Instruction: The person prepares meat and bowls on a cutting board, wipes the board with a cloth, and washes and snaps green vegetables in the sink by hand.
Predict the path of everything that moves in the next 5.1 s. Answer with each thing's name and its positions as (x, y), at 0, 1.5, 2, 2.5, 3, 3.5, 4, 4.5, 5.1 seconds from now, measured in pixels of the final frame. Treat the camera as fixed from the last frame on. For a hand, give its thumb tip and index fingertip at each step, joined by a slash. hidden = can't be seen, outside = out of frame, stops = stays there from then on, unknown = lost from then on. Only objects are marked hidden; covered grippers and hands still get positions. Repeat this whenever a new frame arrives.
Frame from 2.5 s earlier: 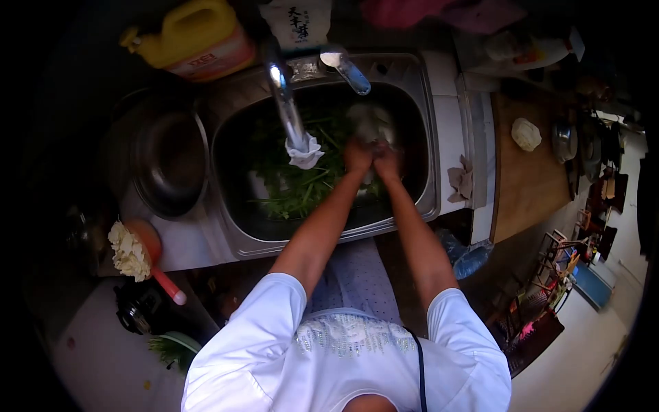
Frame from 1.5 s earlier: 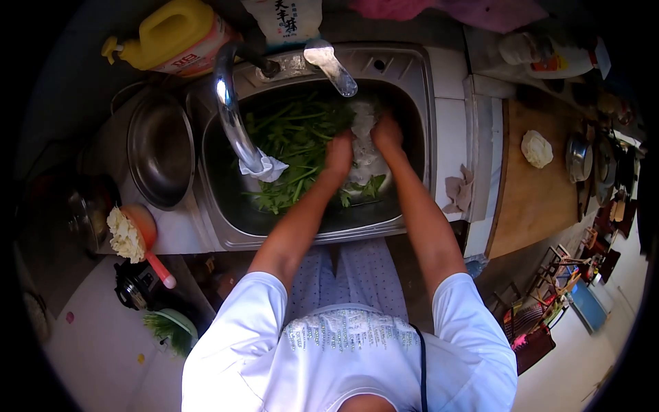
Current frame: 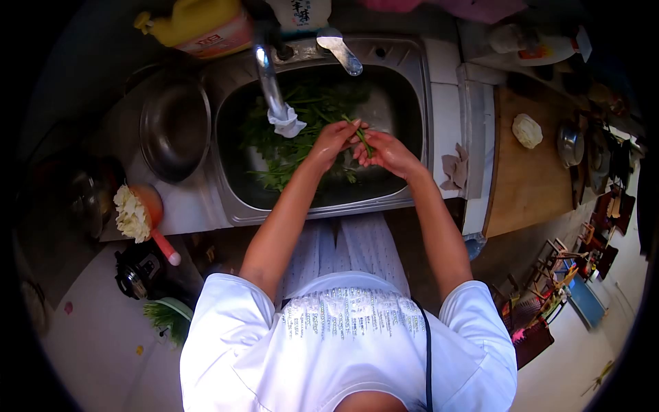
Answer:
green vegetable stalk: (359, 135) (302, 185) (312, 181) (297, 186) (285, 187) (313, 184) (322, 194) (372, 125) (350, 142)
left hand: (356, 121)/(365, 128) (291, 186)/(293, 172) (301, 190)/(300, 182) (295, 190)/(306, 188) (274, 175)/(288, 174) (310, 172)/(319, 171) (317, 186)/(329, 181) (367, 120)/(362, 118) (350, 142)/(357, 135)
right hand: (366, 135)/(354, 141) (312, 190)/(315, 185) (332, 158)/(324, 163) (307, 185)/(311, 174) (349, 230)/(347, 222) (464, 263)/(472, 256) (449, 214)/(440, 208) (378, 118)/(380, 109) (387, 124)/(381, 119)

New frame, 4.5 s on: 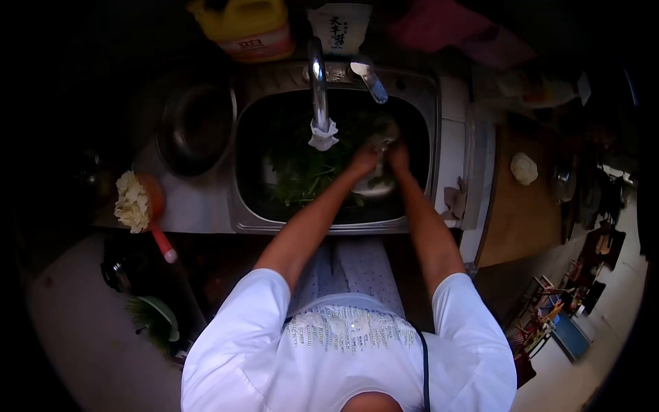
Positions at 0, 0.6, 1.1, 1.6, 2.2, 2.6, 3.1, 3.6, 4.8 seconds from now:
green vegetable stalk: (381, 152) (365, 165) (349, 169) (333, 170) (256, 176) hidden hidden hidden hidden
green vegetable stalk: hidden hidden hidden hidden hidden hidden (364, 148) (363, 159) (352, 199)
left hand: (379, 147)/(373, 145) (365, 165)/(372, 159) (353, 173)/(357, 163) (332, 175)/(335, 162) (246, 173)/(250, 163) (199, 139)/(180, 129) (331, 170)/(326, 150) (354, 164)/(357, 155) (349, 205)/(348, 197)
right hand: (386, 147)/(389, 139) (401, 152)/(397, 147) (363, 167)/(364, 164) (371, 151)/(357, 157) (317, 180)/(307, 173) (356, 155)/(355, 150) (365, 145)/(366, 142) (373, 162)/(370, 163) (361, 203)/(361, 198)

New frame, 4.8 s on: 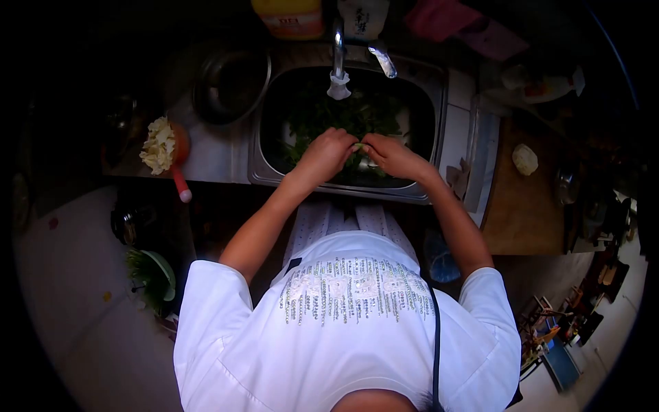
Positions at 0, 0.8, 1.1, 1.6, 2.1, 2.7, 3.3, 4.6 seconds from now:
green vegetable stalk: (358, 146) (342, 154) (308, 140) hidden hidden hidden hidden hidden
green vegetable stalk: hidden hidden hidden (402, 134) (375, 136) (360, 134) (351, 141) hidden
left hand: (355, 150)/(355, 144) (333, 134)/(348, 139) (296, 122)/(311, 125) (265, 93)/(254, 83) (360, 135)/(367, 127) (343, 144)/(354, 134) (348, 142)/(347, 138) (345, 125)/(348, 109)
right hand: (366, 150)/(366, 148) (349, 147)/(349, 136) (383, 121)/(380, 113) (411, 133)/(411, 135) (386, 142)/(382, 142) (369, 132)/(370, 135) (371, 129)/(366, 129) (369, 138)/(371, 136)

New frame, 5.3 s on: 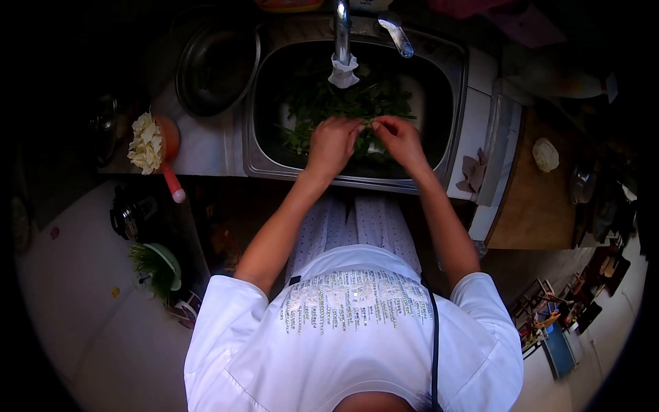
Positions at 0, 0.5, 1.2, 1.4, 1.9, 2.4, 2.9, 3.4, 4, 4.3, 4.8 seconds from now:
green vegetable stalk: (368, 124) (361, 133) (346, 135) (360, 145) (234, 101) hidden hidden hidden hidden hidden hidden
long thick green vegetable stalk: hidden hidden hidden hidden hidden (403, 121) (391, 131) (373, 129) (359, 131) (356, 131) (353, 129)
left hand: (362, 130)/(363, 121) (357, 131)/(358, 127) (337, 127)/(344, 126) (354, 144)/(351, 141) (241, 103)/(233, 100) (338, 127)/(345, 110) (376, 130)/(376, 125) (352, 133)/(357, 125) (345, 143)/(347, 135) (339, 143)/(342, 134) (344, 146)/(343, 133)
right hand: (374, 126)/(372, 123) (406, 101)/(400, 97) (380, 140)/(375, 136) (377, 136)/(369, 132) (408, 111)/(406, 105) (423, 140)/(423, 138) (416, 139)/(403, 149) (392, 132)/(388, 143) (418, 102)/(415, 94) (384, 119)/(383, 113) (368, 149)/(364, 148)

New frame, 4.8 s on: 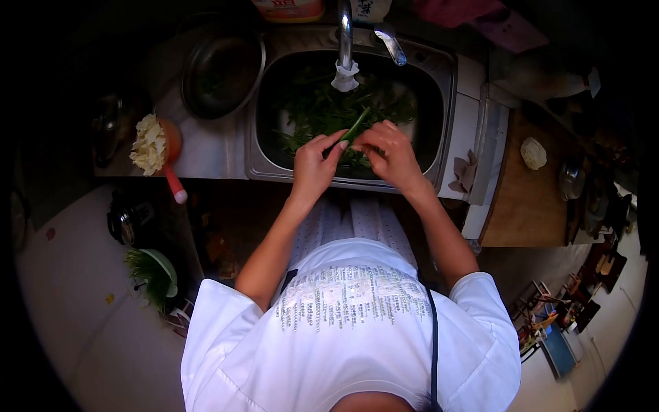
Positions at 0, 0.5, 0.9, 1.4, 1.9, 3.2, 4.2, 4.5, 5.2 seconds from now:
long thick green vegetable stalk: (352, 129) (374, 129) (404, 148) (439, 198) (389, 161) (368, 152) (341, 146) (341, 148) (338, 152)
left hand: (344, 145)/(343, 133) (364, 144)/(364, 132) (390, 159)/(392, 147) (412, 191)/(425, 185) (359, 167)/(376, 156) (350, 162)/(357, 151) (324, 156)/(326, 144) (326, 155)/(329, 143) (335, 159)/(331, 148)
right hand: (366, 146)/(363, 145) (473, 243)/(474, 240) (455, 269)/(462, 263) (464, 220)/(469, 202) (414, 165)/(415, 159) (381, 154)/(378, 157) (360, 148)/(365, 148) (371, 144)/(373, 143) (356, 156)/(361, 155)

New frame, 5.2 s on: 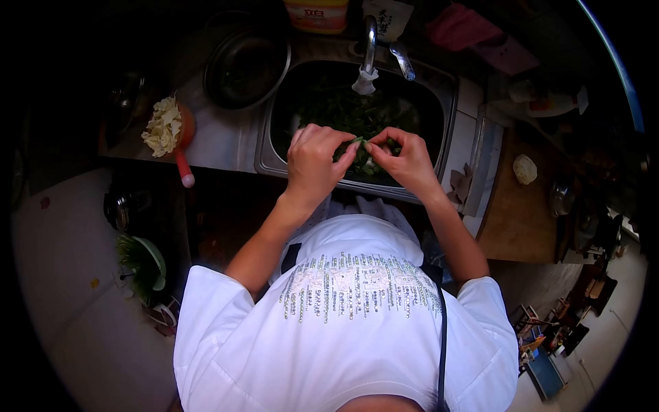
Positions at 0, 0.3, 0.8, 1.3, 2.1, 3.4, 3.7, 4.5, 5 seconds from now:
long thick green vegetable stalk: (356, 142) (362, 136) (353, 142) (360, 144) (335, 134) (361, 146) (355, 149) (286, 123) hidden
left hand: (353, 146)/(352, 136) (356, 143)/(353, 135) (354, 147)/(352, 139) (356, 152)/(355, 143) (337, 140)/(335, 132) (358, 152)/(358, 142) (347, 149)/(351, 142) (279, 126)/(281, 120) (274, 81)/(264, 70)
right hand: (370, 148)/(374, 148) (379, 134)/(380, 135) (409, 124)/(407, 123) (372, 148)/(372, 140) (382, 148)/(381, 146) (370, 149)/(368, 152) (370, 138)/(368, 132) (366, 137)/(368, 138) (421, 135)/(417, 131)

